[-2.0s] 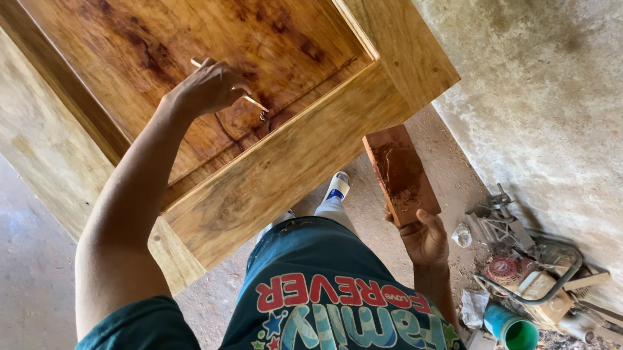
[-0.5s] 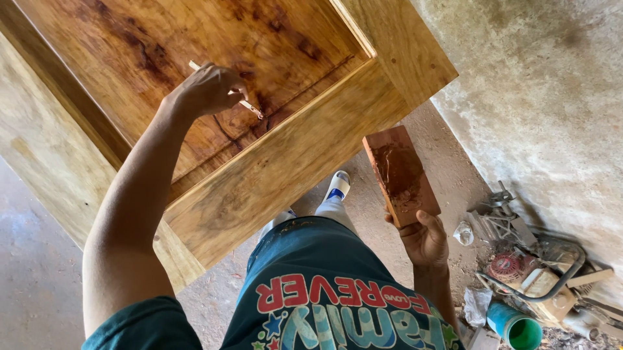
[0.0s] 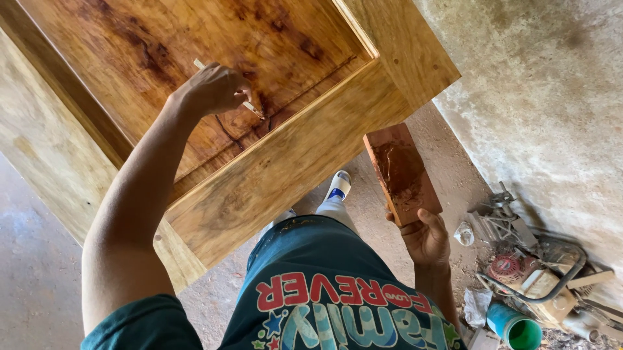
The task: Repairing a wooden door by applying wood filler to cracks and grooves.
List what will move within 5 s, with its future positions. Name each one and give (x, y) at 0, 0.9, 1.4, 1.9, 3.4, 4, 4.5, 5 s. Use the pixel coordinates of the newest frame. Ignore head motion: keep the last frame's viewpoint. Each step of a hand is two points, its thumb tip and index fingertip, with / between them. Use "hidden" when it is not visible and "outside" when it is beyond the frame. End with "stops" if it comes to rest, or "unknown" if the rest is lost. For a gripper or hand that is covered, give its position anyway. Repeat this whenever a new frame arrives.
thin wooden applicator stick: (234, 92) (232, 95) (240, 91) (234, 93) (229, 89) (233, 92) (275, 126) (278, 134)
small pinkish wooden board with brown filler: (402, 174) (402, 174) (404, 177) (402, 177) (396, 174) (360, 151) (351, 154) (351, 161)
left hand: (242, 92)/(242, 97) (239, 100)/(243, 103) (249, 93)/(250, 92) (246, 94)/(251, 94) (245, 95)/(244, 97) (265, 97)/(262, 102) (301, 129)/(293, 135) (306, 142)/(298, 145)
right hand: (419, 215)/(410, 186) (420, 211)/(414, 188) (420, 218)/(412, 189) (419, 218)/(411, 188) (414, 215)/(406, 186) (379, 195)/(374, 168) (375, 197)/(377, 191) (368, 194)/(362, 180)

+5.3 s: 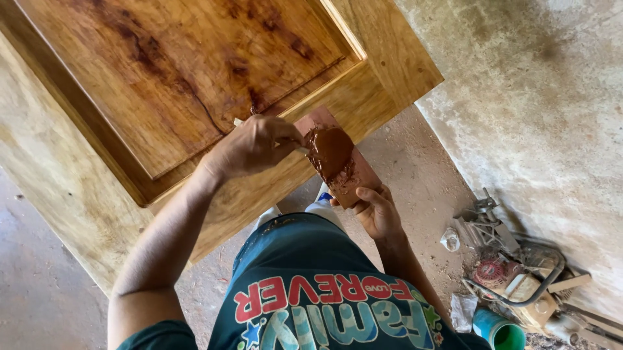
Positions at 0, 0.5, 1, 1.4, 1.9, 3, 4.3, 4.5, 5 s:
thin wooden applicator stick: (275, 138) (264, 111) (217, 104) (225, 129) (231, 137) (243, 122) (260, 117) (262, 121) (280, 135)
small pinkish wooden board with brown filler: (338, 157) (345, 152) (367, 160) (370, 164) (380, 158) (398, 90) (324, 122) stops
left hand: (297, 149)/(301, 150) (261, 116)/(270, 113) (230, 106)/(235, 102) (236, 123)/(241, 121) (234, 137)/(239, 131) (248, 122)/(249, 115) (279, 108)/(272, 108) (279, 113)/(274, 112) (288, 131)/(285, 131)
right hand: (354, 187)/(347, 171) (365, 181)/(358, 162) (387, 191)/(382, 172) (390, 198)/(386, 178) (401, 194)/(394, 165) (425, 125)/(413, 99) (363, 152)/(361, 144) (362, 149)/(362, 141) (362, 144)/(362, 139)

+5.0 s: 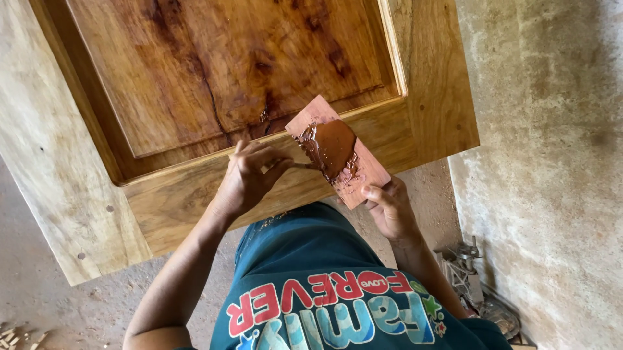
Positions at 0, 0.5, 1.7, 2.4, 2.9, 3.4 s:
thin wooden applicator stick: (282, 163) (239, 139) (226, 142) stops
small pinkish wooden board with brown filler: (337, 152) (347, 150) (382, 150) (376, 154) (373, 158) (370, 162)
left hand: (292, 162)/(288, 161) (247, 142)/(248, 136) (239, 140)/(240, 135) stops
right hand: (367, 192)/(369, 186) (369, 182)/(364, 167) (400, 194)/(391, 167) (396, 199)/(389, 167) (392, 203)/(384, 171) (388, 212)/(383, 174)

